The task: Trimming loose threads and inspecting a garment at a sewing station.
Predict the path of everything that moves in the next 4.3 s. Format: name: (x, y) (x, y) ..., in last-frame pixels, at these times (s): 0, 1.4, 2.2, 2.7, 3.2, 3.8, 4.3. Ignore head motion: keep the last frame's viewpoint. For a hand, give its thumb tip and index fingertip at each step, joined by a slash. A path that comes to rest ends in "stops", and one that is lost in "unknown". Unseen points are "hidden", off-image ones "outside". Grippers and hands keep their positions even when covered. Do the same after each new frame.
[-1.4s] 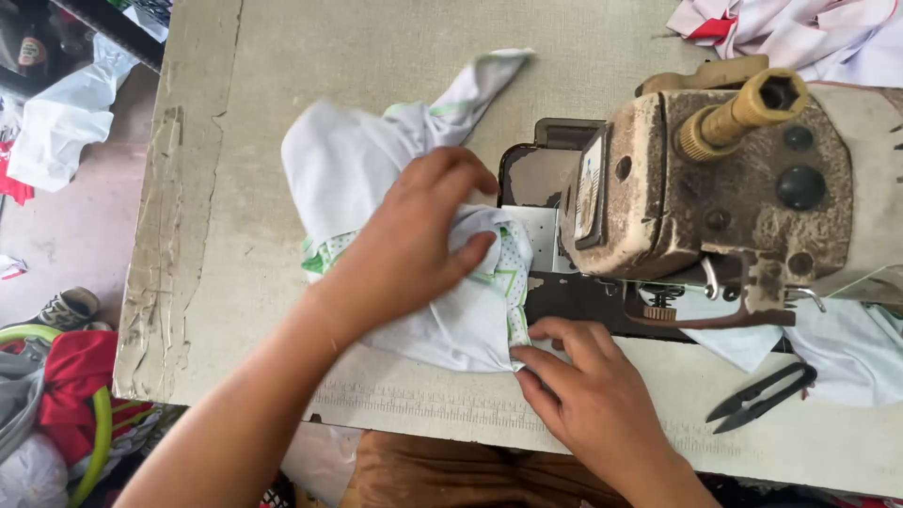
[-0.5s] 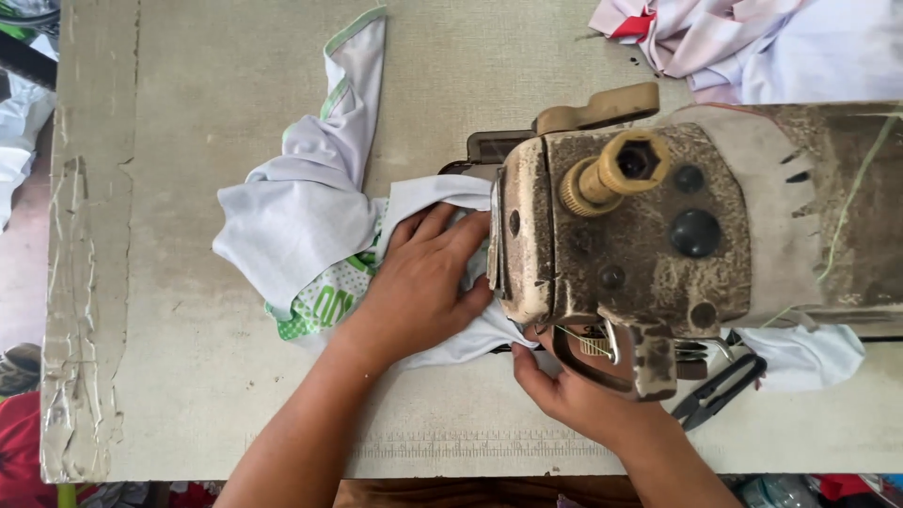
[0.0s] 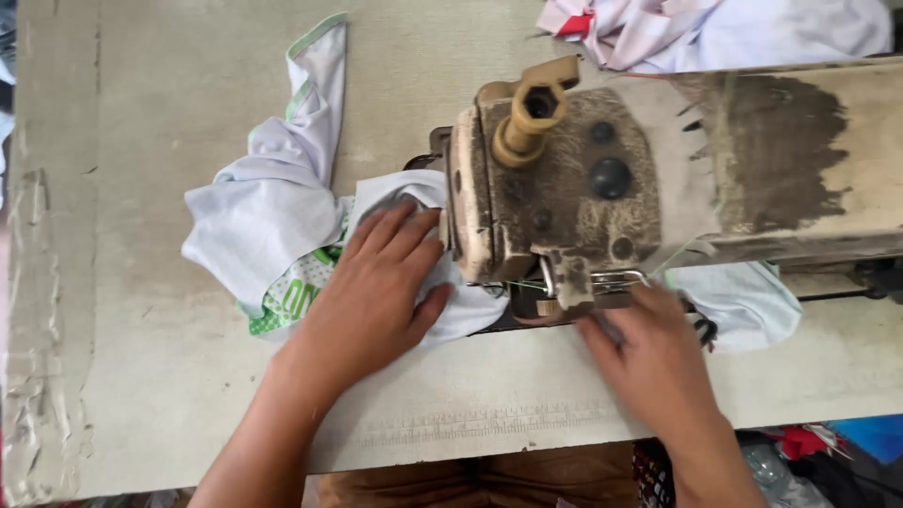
white garment with green print: (310, 247) (339, 255) (339, 255) (339, 255) (339, 255) (339, 255) (309, 240)
small white sleeve piece with green check: hidden outside outside outside outside (399, 474) (423, 300)
left hand: (447, 291)/(441, 252) (470, 496)/(457, 478) outside/(467, 500) outside/(494, 470) (473, 499)/(483, 477) (430, 429)/(432, 425) (445, 239)/(451, 239)
right hand: (583, 324)/(586, 312) (512, 461)/(496, 462) (519, 468)/(494, 449) outside/(473, 475) (536, 464)/(508, 451) (482, 422)/(479, 397) (595, 296)/(498, 304)

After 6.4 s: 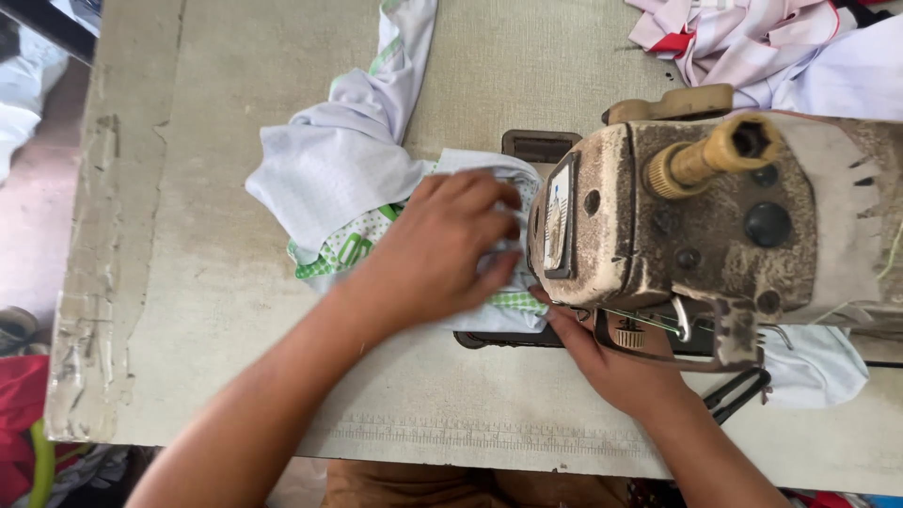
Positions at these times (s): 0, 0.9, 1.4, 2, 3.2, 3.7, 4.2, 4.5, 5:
white garment with green print: (367, 205) (393, 179) (394, 171) (394, 181) (391, 180) (382, 189) stops
small white sleeve piece with green check: (511, 289) (512, 279) (496, 238) (502, 237) (528, 294) (518, 292) (517, 293) (512, 291) (512, 287)
left hand: (522, 263)/(517, 243) (498, 266)/(510, 263) (508, 299)/(517, 292) (521, 303)/(515, 314) (526, 273)/(522, 236) (508, 277)/(528, 228) (520, 267)/(525, 219) (527, 235)/(529, 205) (523, 230)/(529, 199)
right hand: (554, 322)/(549, 300) (557, 332)/(547, 326) (556, 315)/(549, 318) (548, 341)/(546, 331) (552, 341)/(552, 337) (572, 336)/(545, 324) (624, 329)/(556, 321) (627, 326)/(554, 326) (550, 340)/(548, 313)

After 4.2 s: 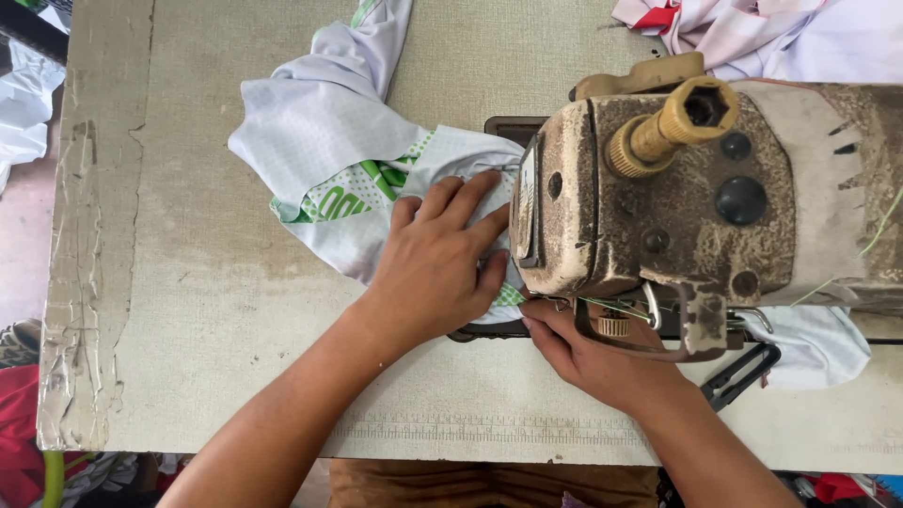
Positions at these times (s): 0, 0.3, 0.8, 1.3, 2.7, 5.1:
small white sleeve piece with green check: (505, 282) (500, 280) (498, 276) (496, 272) (452, 222) (494, 246)
left hand: (503, 255)/(508, 206) (510, 222)/(512, 191) (507, 217)/(512, 185) (505, 214)/(521, 177) (506, 281)/(512, 276) (481, 231)/(491, 210)
right hand: (616, 316)/(548, 310) (619, 312)/(546, 314) (539, 329)/(536, 302) (537, 325)/(527, 300) (540, 320)/(537, 318) unknown

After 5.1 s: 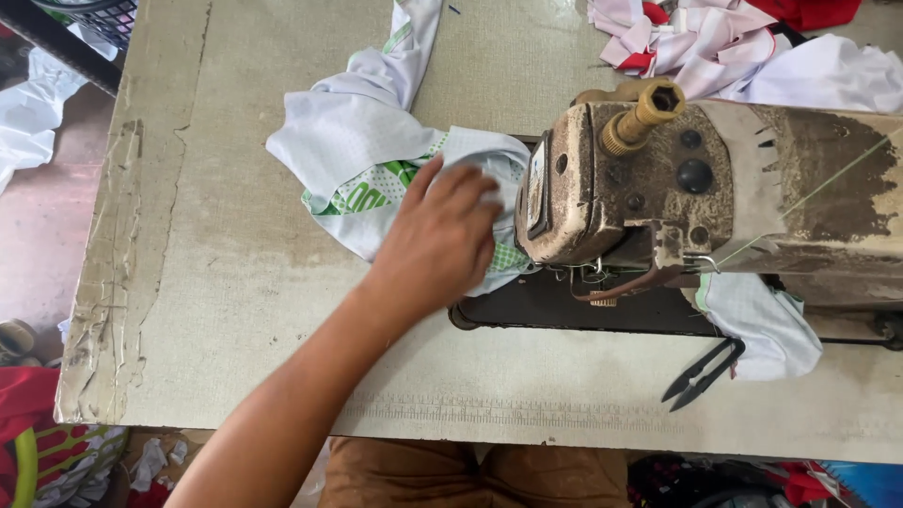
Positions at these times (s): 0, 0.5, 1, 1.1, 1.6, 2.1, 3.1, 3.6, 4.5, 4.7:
white garment with green print: (388, 169) (380, 177) (377, 177) (376, 176) (369, 176) (372, 178) (359, 171) (366, 180) (389, 198) (387, 203)
small white sleeve piece with green check: (505, 243) (501, 262) (500, 260) (500, 257) (490, 255) (495, 256) (481, 250) (478, 247) (496, 293) (501, 291)
left hand: (494, 230)/(503, 213) (509, 213)/(523, 191) (507, 214)/(505, 223) (497, 208)/(498, 222) (500, 190)/(501, 203) (494, 190)/(517, 173) (496, 161)/(520, 159) (443, 246)/(439, 245) (459, 303)/(481, 276) (494, 346)/(495, 303)

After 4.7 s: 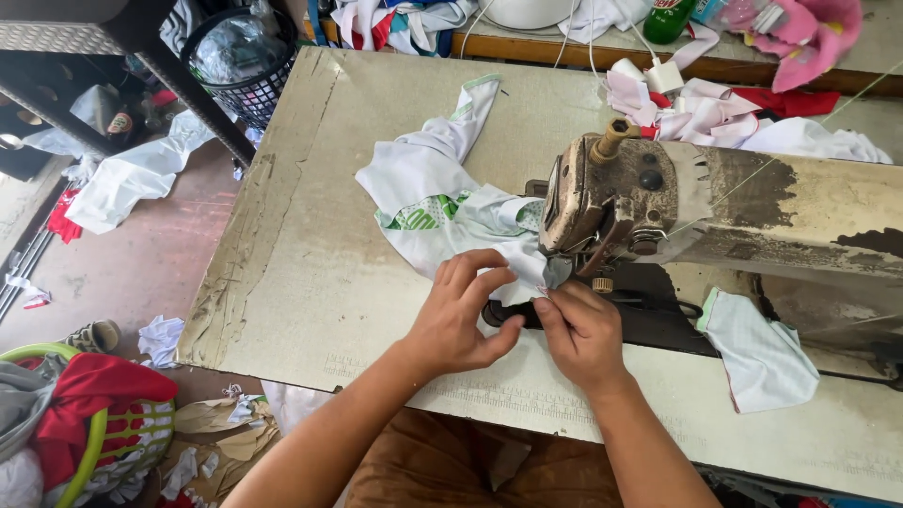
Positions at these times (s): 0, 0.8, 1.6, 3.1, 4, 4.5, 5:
white garment with green print: (444, 198) (440, 194) (430, 218) (442, 204) stops
small white sleeve piece with green check: (519, 268) (508, 286) (538, 281) (519, 279) (525, 279) (510, 293) (514, 293)
left hand: (512, 310)/(514, 271) (486, 264)/(489, 270) (479, 372)/(493, 349) (489, 306)/(496, 300) (494, 321)/(492, 316) (486, 305)/(482, 301) (514, 323)/(502, 291)
right hand: (540, 298)/(534, 310) (524, 305)/(525, 310) (544, 297)/(520, 304) (502, 331)/(503, 306) (513, 327)/(518, 291) (509, 322)/(519, 320) (517, 320)/(523, 311)

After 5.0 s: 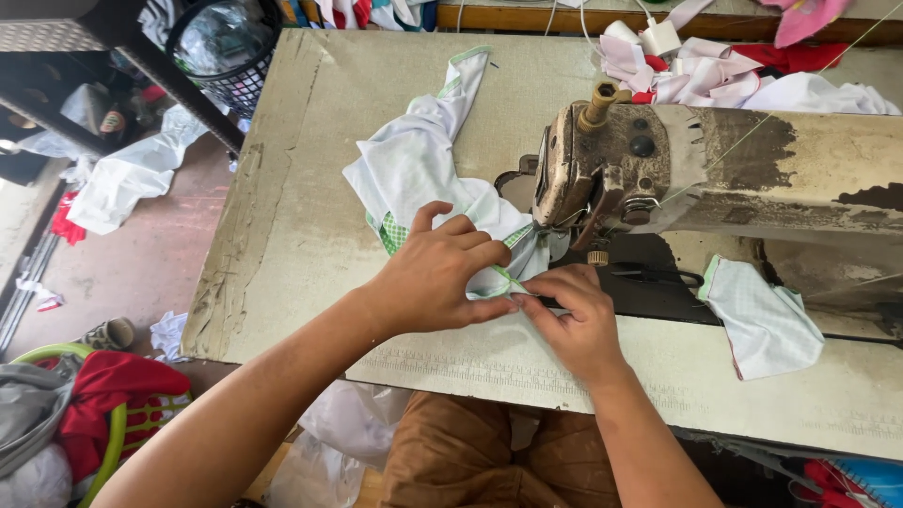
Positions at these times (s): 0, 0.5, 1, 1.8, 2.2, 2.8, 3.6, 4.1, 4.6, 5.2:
white garment with green print: (430, 186) (463, 195) (453, 193) (426, 192) (435, 198) (445, 208) (439, 200) (440, 196) (433, 205) (430, 200)
small white sleeve piece with green check: (511, 271) (516, 286) (501, 284) (509, 268) (523, 279) (539, 279) (537, 285) (533, 283) (530, 287) (531, 267)
left hand: (512, 302)/(499, 270) (506, 293)/(503, 288) (481, 276)/(480, 272) (478, 303)/(476, 300) (474, 314)/(495, 319) (500, 336)/(519, 321) (515, 309)/(526, 311) (507, 301)/(517, 301) (505, 302)/(503, 304) (508, 281)/(514, 282)
right hand: (516, 298)/(521, 289) (531, 293)/(527, 275) (535, 287)/(527, 276) (510, 302)/(505, 286) (515, 332)/(512, 321) (544, 326)/(536, 317) (537, 336)/(531, 333) (528, 335)/(524, 328) (536, 344)/(530, 334) (537, 301)/(533, 300)

